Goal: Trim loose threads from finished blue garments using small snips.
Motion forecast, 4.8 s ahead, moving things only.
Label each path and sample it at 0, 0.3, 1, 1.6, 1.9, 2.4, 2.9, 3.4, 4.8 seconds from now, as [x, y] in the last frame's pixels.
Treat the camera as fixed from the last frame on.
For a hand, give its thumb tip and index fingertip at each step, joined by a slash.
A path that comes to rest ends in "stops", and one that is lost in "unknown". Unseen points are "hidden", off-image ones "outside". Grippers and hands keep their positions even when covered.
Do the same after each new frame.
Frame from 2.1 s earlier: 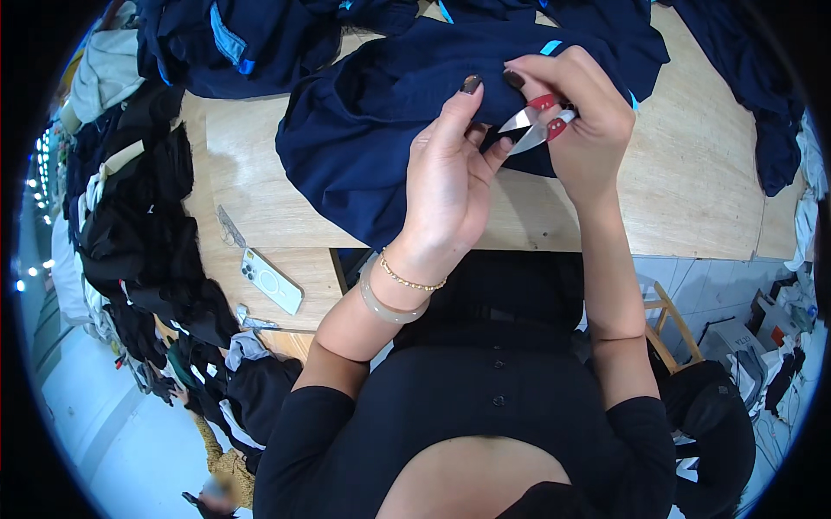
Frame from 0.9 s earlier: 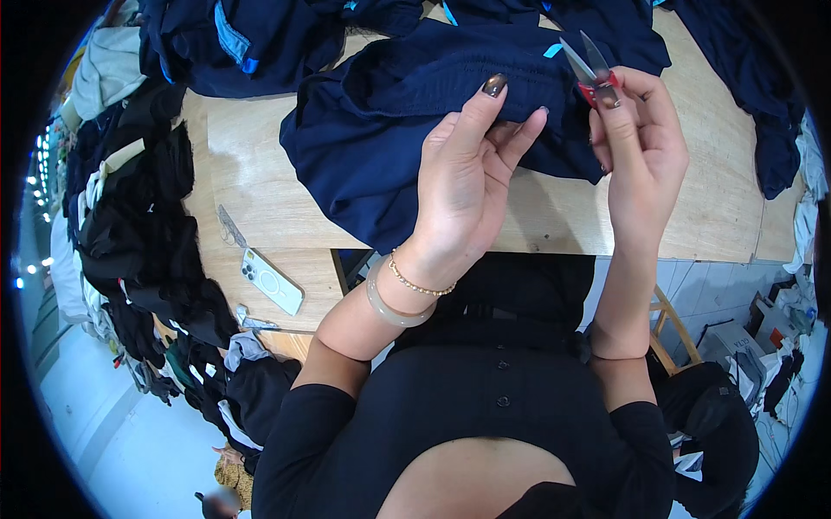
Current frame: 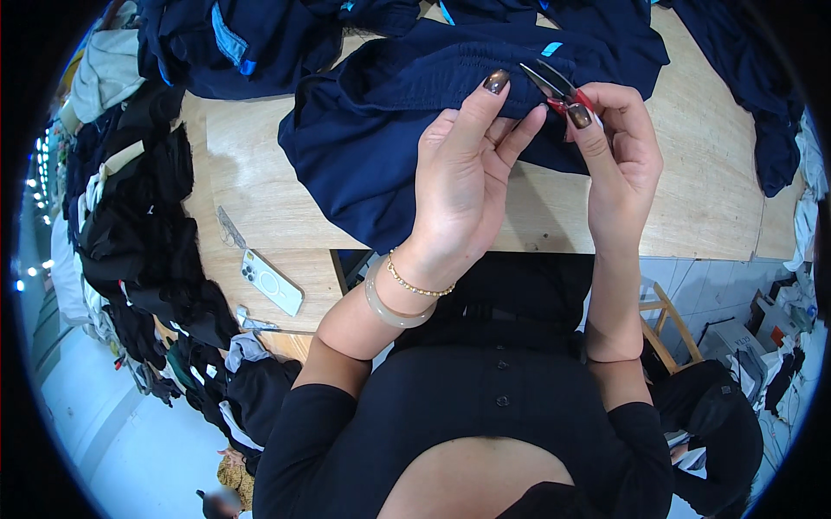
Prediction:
red-handled thread snips: [569, 103] [563, 104] [571, 106] [557, 92] [554, 89] [526, 76] [595, 63] [568, 61] [584, 75]
left hand: [491, 83]/[514, 92] [480, 81]/[506, 90] [478, 80]/[506, 84] [476, 79]/[508, 77] [474, 78]/[498, 74] [471, 73]/[488, 74] [475, 66]/[492, 80] [481, 68]/[508, 74] [458, 49]/[511, 56]
right hand: [570, 114]/[572, 102] [548, 116]/[564, 92] [548, 113]/[576, 90] [540, 101]/[565, 80] [543, 94]/[558, 73] [521, 68]/[511, 53] [580, 73]/[576, 41] [563, 80]/[553, 46] [566, 88]/[573, 57]

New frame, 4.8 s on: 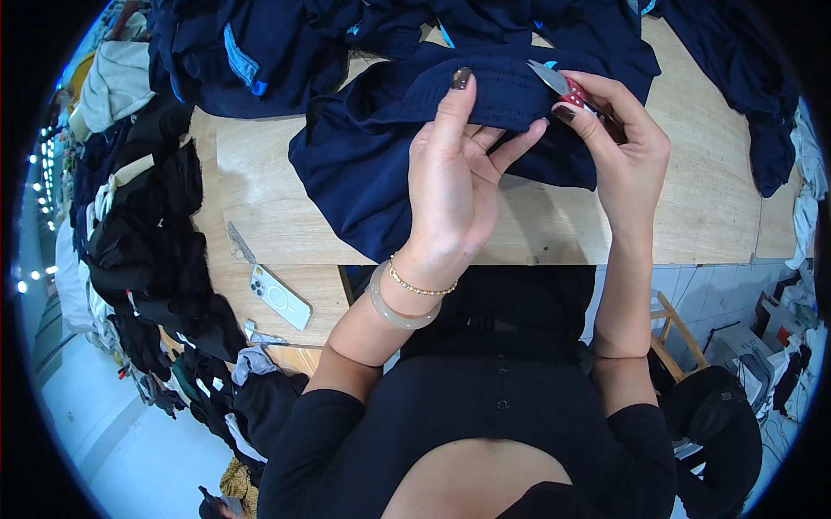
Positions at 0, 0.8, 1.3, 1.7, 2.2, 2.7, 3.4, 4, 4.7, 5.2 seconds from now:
red-handled thread snips: [576, 95] [655, 44] [638, 22] [644, 81] [570, 92] [656, 111] [585, 102] [557, 82] [534, 85] [503, 120]
navy shorts with light blue accents: [426, 119] [441, 111] [443, 114] [442, 118] [450, 130] [460, 132] [468, 129] [460, 140] [453, 137] [452, 138]
left hand: [458, 76]/[507, 80] [430, 83]/[495, 82] [432, 91]/[495, 89] [473, 137]/[502, 118] [373, 110]/[353, 103] [286, 137]/[292, 125] [429, 126]/[447, 104] [479, 128]/[478, 112] [419, 88]/[426, 94] [422, 88]/[428, 92]
right hand: [559, 107]/[566, 78] [628, 38]/[575, 36] [631, 32]/[609, 19] [619, 77]/[597, 69] [556, 105]/[583, 96] [643, 104]/[633, 93] [573, 131]/[554, 113] [543, 87]/[529, 80] [533, 94]/[532, 84] [503, 127]/[515, 121]

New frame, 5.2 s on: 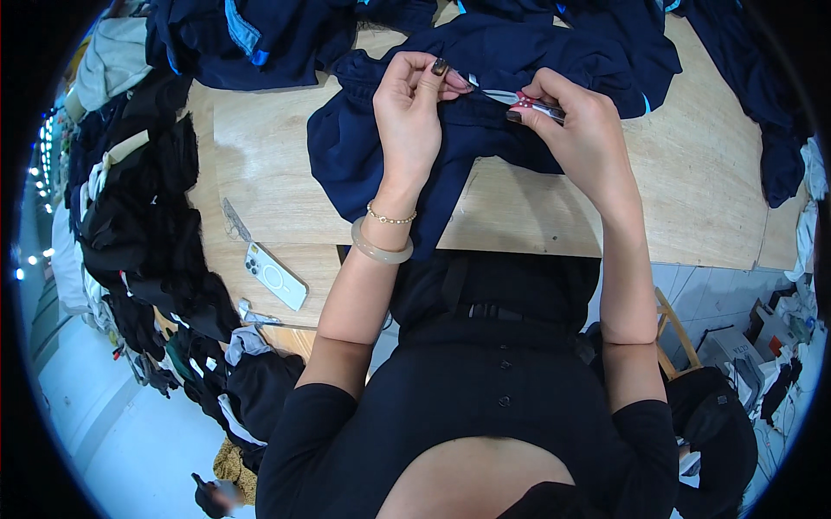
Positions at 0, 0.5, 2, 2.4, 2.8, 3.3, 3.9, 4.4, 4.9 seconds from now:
red-handled thread snips: [522, 101] [525, 102] [551, 97] [552, 98] [539, 106] [508, 110] [716, 138] [657, 94] [647, 121]
navy shorts with light blue accents: [465, 117] [466, 119] [475, 116] [478, 117] [469, 119] [469, 123] [468, 110] [487, 92] [492, 99]
left hand: [437, 62]/[443, 67] [442, 76]/[451, 79] [457, 128]/[452, 118] [454, 107]/[443, 111] [444, 85]/[439, 92] [450, 86]/[443, 94] [364, 213]/[360, 219] [543, 125]/[545, 104] [571, 161]/[561, 139]
right hand: [521, 109]/[534, 104] [520, 107]/[532, 98] [556, 106]/[547, 99] [552, 108]/[546, 98] [538, 113]/[544, 95] [512, 114]/[514, 101] [712, 138]/[703, 128] [632, 79]/[625, 93] [630, 102]/[614, 93]

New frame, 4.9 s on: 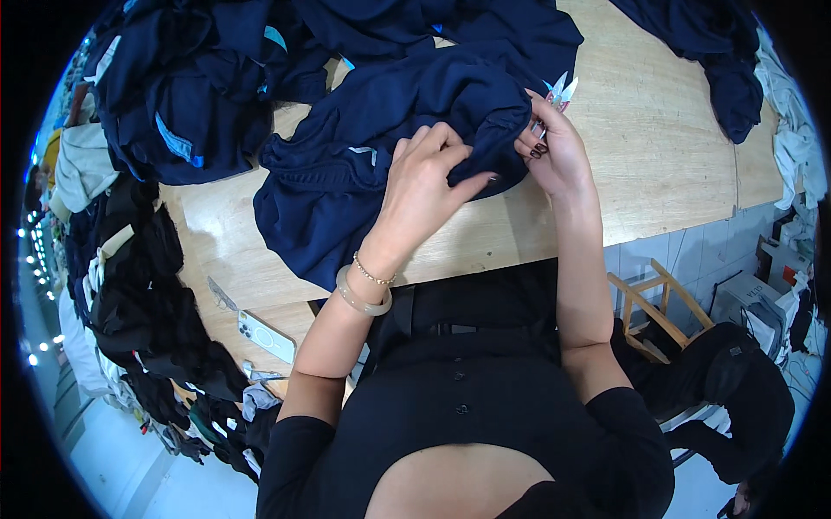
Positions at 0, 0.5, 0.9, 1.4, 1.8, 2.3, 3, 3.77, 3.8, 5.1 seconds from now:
red-handled thread snips: [554, 106] [542, 103] [539, 104] [545, 104] [544, 104] [551, 126] [550, 132] [456, 156] [457, 159] [416, 156]
navy shorts with light blue accents: [396, 140] [393, 140] [388, 137] [389, 139] [383, 138] [402, 142] [387, 157] [379, 155] stops
left hand: [482, 176]/[467, 158] [493, 149]/[471, 146] [487, 129]/[490, 122] [496, 133]/[498, 119] [469, 111]/[476, 113] [402, 159]/[389, 139] [470, 190]/[472, 169] [348, 120]/[351, 121] [343, 123]/[348, 122] [379, 129]/[375, 122]
right hand: [531, 94]/[513, 91] [524, 105]/[514, 98] [525, 109]/[514, 102] [531, 108]/[517, 103] [529, 108]/[515, 103] [538, 156]/[521, 120] [546, 161]/[526, 118] [456, 132]/[439, 122] [458, 138]/[440, 128] [423, 139]/[406, 121]

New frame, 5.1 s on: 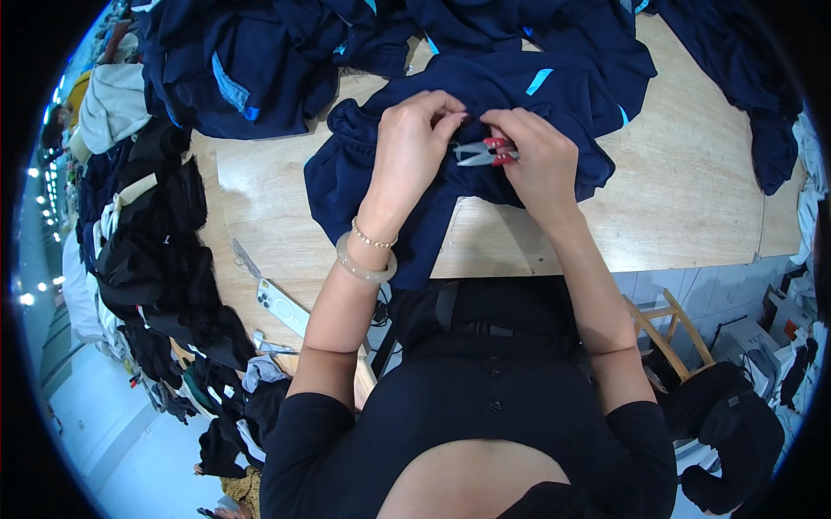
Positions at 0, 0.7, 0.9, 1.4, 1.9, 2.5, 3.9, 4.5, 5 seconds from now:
red-handled thread snips: [493, 152] [518, 170] [506, 173] [499, 173] [548, 139] [541, 172] [535, 142] [499, 164] [493, 158]
left hand: [458, 117]/[455, 109] [451, 148]/[454, 150] [450, 151]/[456, 155] [451, 155]/[458, 157] [449, 141]/[442, 134] [426, 160]/[440, 145] [464, 147]/[463, 146] [457, 139]/[459, 131] [459, 143]/[461, 133]
right hand: [501, 136]/[491, 115] [530, 158]/[500, 186] [520, 164]/[501, 201] [511, 161]/[495, 195] [562, 134]/[530, 158] [531, 177]/[536, 157] [529, 157]/[536, 137] [492, 166]/[506, 164] [489, 159]/[500, 160]

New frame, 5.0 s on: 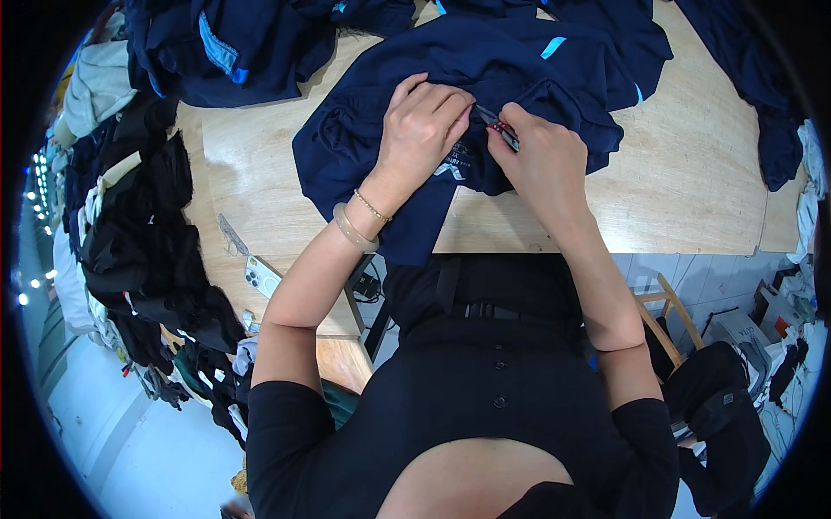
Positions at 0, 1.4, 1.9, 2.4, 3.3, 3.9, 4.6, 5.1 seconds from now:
red-handled thread snips: [501, 127] [601, 61] [604, 54] [449, 34] [422, 45] [427, 66] [415, 50] [414, 49]
navy shorts with light blue accents: [461, 114] [449, 120] [452, 120] [446, 123] [435, 132] [431, 125] [423, 122] [424, 120]
left hand: [464, 110]/[468, 100] [414, 93]/[409, 75] [240, 110]/[245, 109] [370, 102]/[370, 82] [364, 89]/[382, 93] [358, 64]/[371, 74] [338, 76]/[355, 77] [348, 71]/[364, 75]
right hand: [497, 128]/[509, 129] [589, 61]/[592, 51] [586, 58]/[597, 49] [448, 42]/[443, 35] [424, 49]/[430, 36] [428, 70]/[435, 61] [416, 55]/[424, 41] [410, 54]/[415, 44]

